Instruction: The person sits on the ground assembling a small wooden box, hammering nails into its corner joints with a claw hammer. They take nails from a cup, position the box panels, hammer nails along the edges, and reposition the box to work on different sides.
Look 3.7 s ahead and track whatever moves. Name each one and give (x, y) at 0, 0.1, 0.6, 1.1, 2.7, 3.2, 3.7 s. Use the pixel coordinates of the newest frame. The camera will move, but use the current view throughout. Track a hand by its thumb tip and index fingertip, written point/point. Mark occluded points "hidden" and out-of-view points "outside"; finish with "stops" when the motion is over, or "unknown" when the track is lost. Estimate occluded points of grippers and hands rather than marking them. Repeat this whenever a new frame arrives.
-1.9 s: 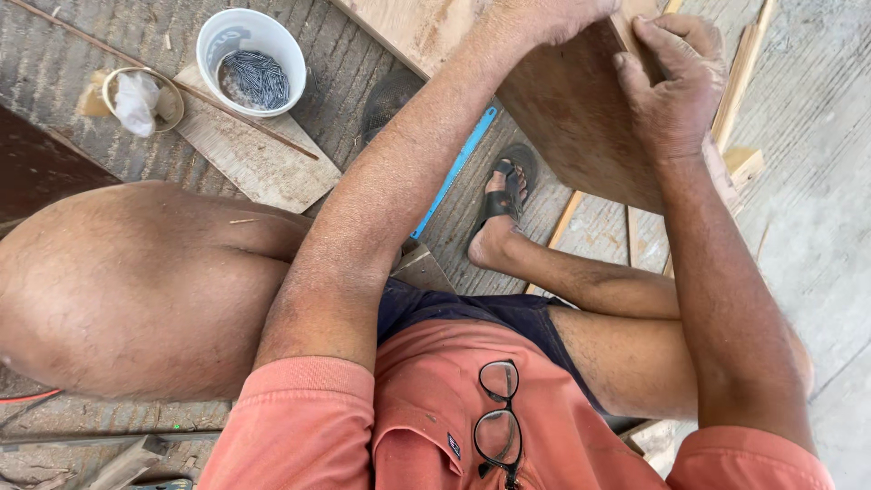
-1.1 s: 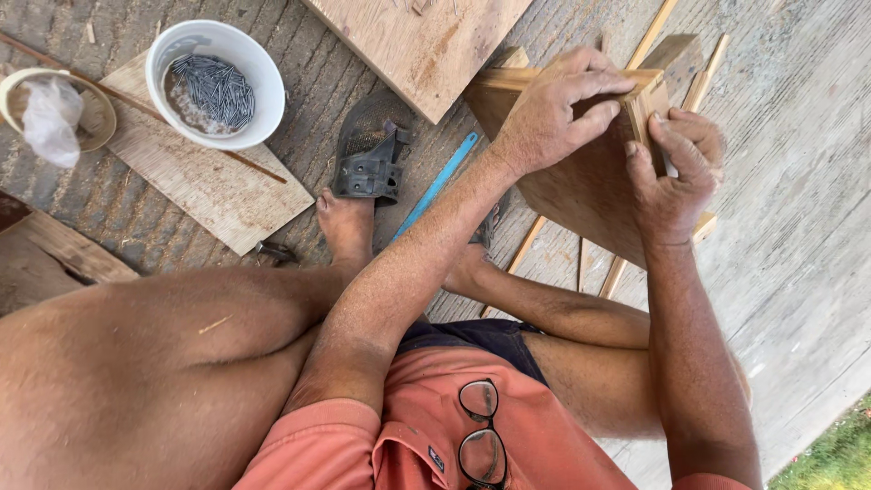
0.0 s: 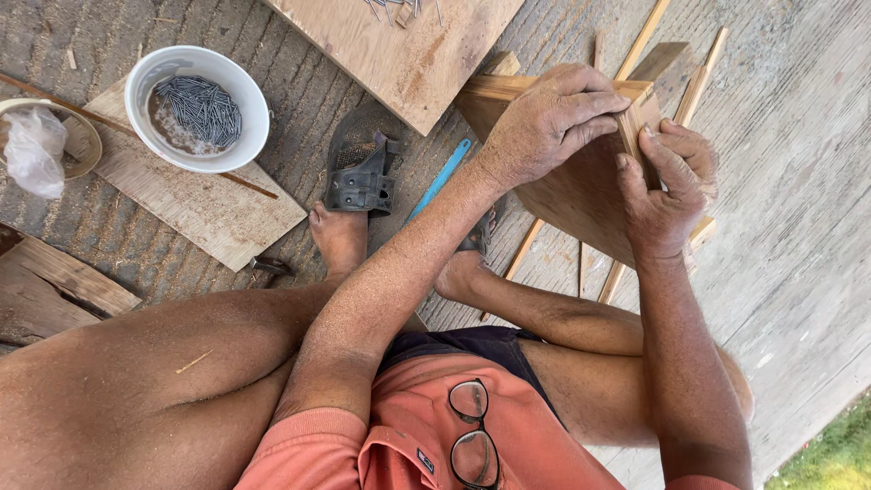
dark plywood box panel: (582, 184) (582, 183) (581, 183) (581, 179) (584, 187) (597, 186) (599, 195)
long wooden edging strip: (653, 191) (655, 193) (654, 192) (653, 190) (661, 246) (675, 249) (662, 242)
right hand: (621, 157)/(640, 137) (621, 156)/(640, 136) (618, 152)/(637, 133) (619, 149)/(638, 131) (625, 207)/(646, 196) (635, 157)/(651, 141) (603, 103)/(608, 90)

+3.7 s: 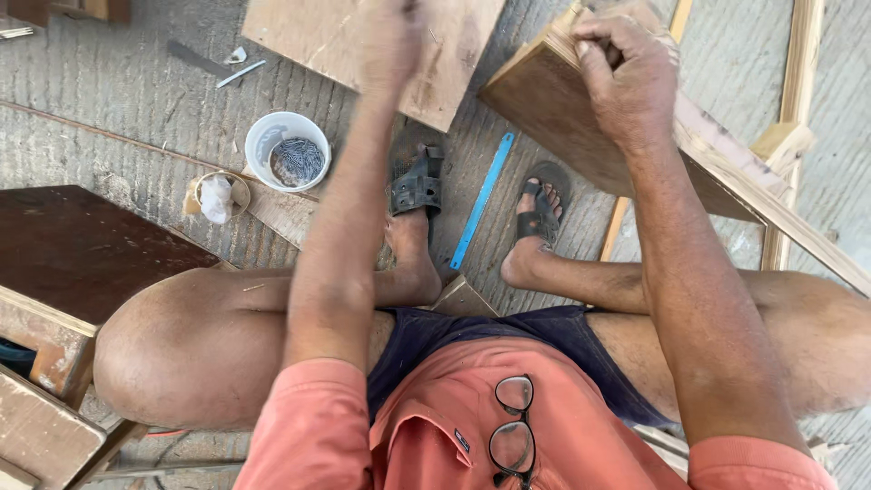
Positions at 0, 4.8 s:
dark plywood box panel: (619, 136) (594, 114)
right hand: (589, 46)/(585, 32) (625, 21)/(626, 18)

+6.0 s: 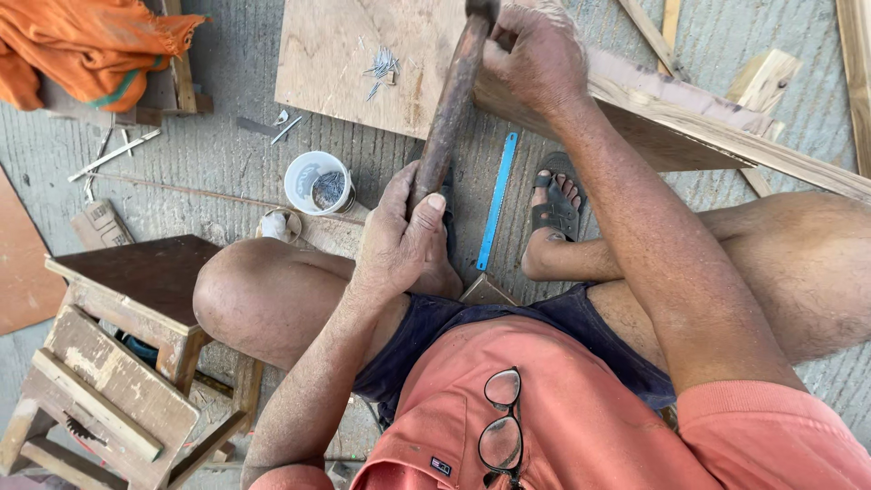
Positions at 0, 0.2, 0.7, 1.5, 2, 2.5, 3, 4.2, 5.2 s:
wooden-handled hammer: (449, 106) (445, 106) (441, 102) (446, 101) (447, 99) (445, 105) (442, 104) (340, 82) (404, 83)
left hand: (437, 197)/(416, 162) (435, 195)/(417, 159) (431, 192)/(417, 159) (439, 180)/(422, 152) (439, 182)/(425, 153) (439, 181)/(423, 152) (426, 193)/(416, 156) (378, 213)/(381, 183) (401, 188)/(392, 145)
right hand: (487, 46)/(493, 43) (488, 46)/(491, 40) (488, 52)/(489, 38) (486, 58)/(499, 32) (485, 58)/(499, 35) (485, 57)/(496, 36) (477, 60)/(497, 45) (490, 66)/(497, 46) (493, 61)/(499, 44)

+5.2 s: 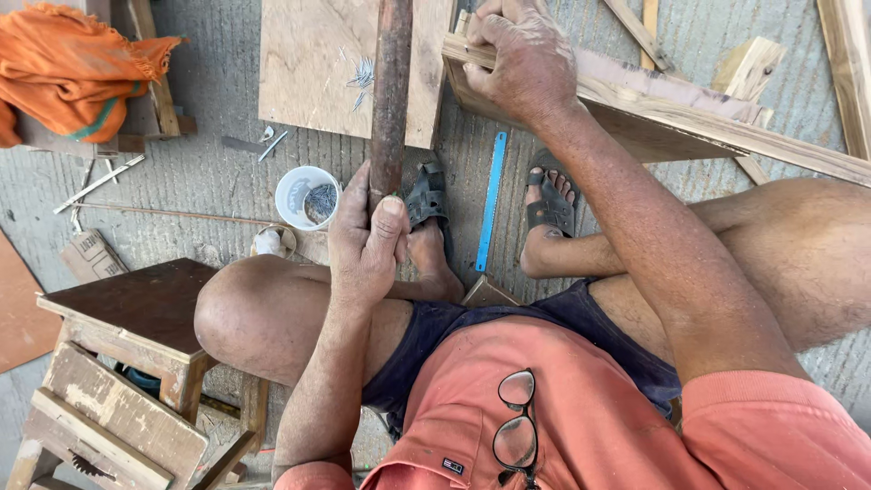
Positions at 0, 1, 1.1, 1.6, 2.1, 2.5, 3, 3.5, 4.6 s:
dark plywood box panel: (612, 112) (591, 105) (591, 104) (592, 102) (590, 102) (592, 100) (589, 99) (601, 110) (601, 110)
wooden-handled hammer: (389, 95) (419, 113) (419, 113) (436, 112) (409, 100) (411, 102) (436, 116) (301, 147) (304, 142)
left hand: (395, 202)/(382, 158) (418, 190)/(408, 159) (420, 188)/(409, 157) (429, 191)/(415, 158) (404, 201)/(391, 162) (410, 206)/(389, 163) (417, 204)/(400, 171) (330, 230)/(331, 201) (336, 240)/(355, 212)
right hand: (477, 64)/(482, 46) (531, 85)/(540, 46) (531, 86)/(539, 44) (526, 87)/(532, 46) (523, 86)/(530, 52) (525, 85)/(530, 51) (519, 89)/(523, 53) (426, 121)/(425, 104) (387, 74)/(390, 65)

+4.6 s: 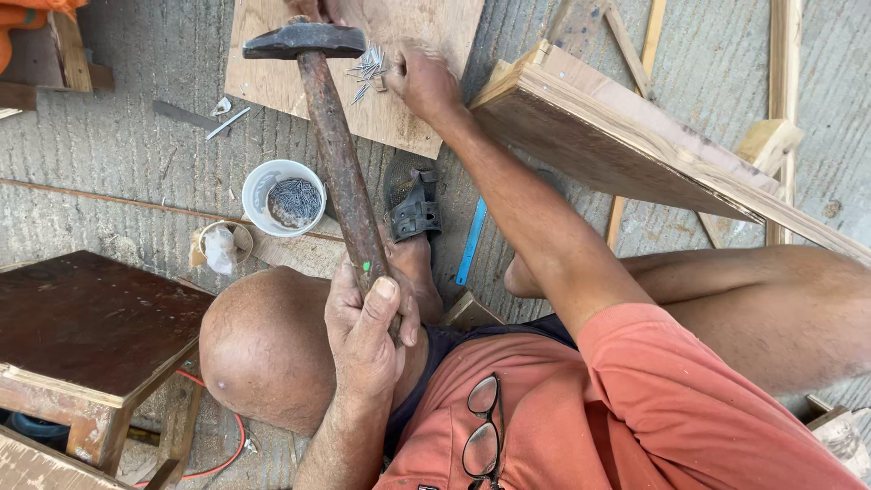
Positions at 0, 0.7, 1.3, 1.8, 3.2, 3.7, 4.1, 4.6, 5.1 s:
dark plywood box panel: (612, 150) (609, 139) (604, 136) (600, 137) (612, 143) stops
long wooden edging strip: (687, 166) (709, 169) (698, 164) (699, 159) (701, 169) stops
wooden-handled hammer: (340, 157) (403, 152) (465, 153) (465, 148) (528, 156) (533, 154) (536, 157) (534, 154) (545, 153)
left hand: (383, 284)/(386, 242) (427, 246)/(420, 229) (470, 253)/(448, 209) (473, 249)/(445, 202) (507, 255)/(480, 205) (512, 250)/(484, 199) (511, 253)/(482, 203) (512, 253)/(482, 201) (513, 263)/(485, 204)
right hand: (389, 65)/(391, 54) (595, 76)/(593, 72) (565, 81)/(569, 75) (600, 73)/(579, 60) (550, 81)/(571, 45) (549, 85)/(570, 45) (551, 88)/(571, 48) (552, 89)/(575, 44) (547, 88)/(573, 40)

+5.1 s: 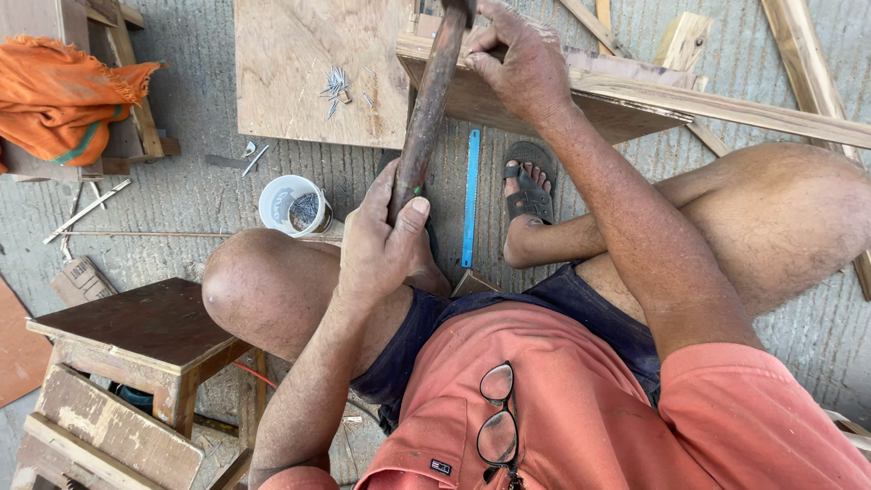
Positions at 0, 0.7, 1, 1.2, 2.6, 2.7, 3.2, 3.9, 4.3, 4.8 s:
wooden-handled hammer: (429, 102) (372, 109) (375, 115) (375, 114) (381, 111) (386, 107) (357, 77) (314, 31) (311, 46) hidden
left hand: (424, 202)/(398, 160) (385, 199)/(369, 166) (387, 202)/(370, 170) (390, 202)/(369, 170) (395, 192)/(374, 159) (386, 187)/(381, 164) unknown
right hand: (473, 61)/(477, 12) (485, 88)/(485, 26) (484, 79)/(486, 38) (482, 78)/(483, 47) (463, 74)/(470, 28) (472, 77)/(479, 30) (478, 84)/(478, 39) stops

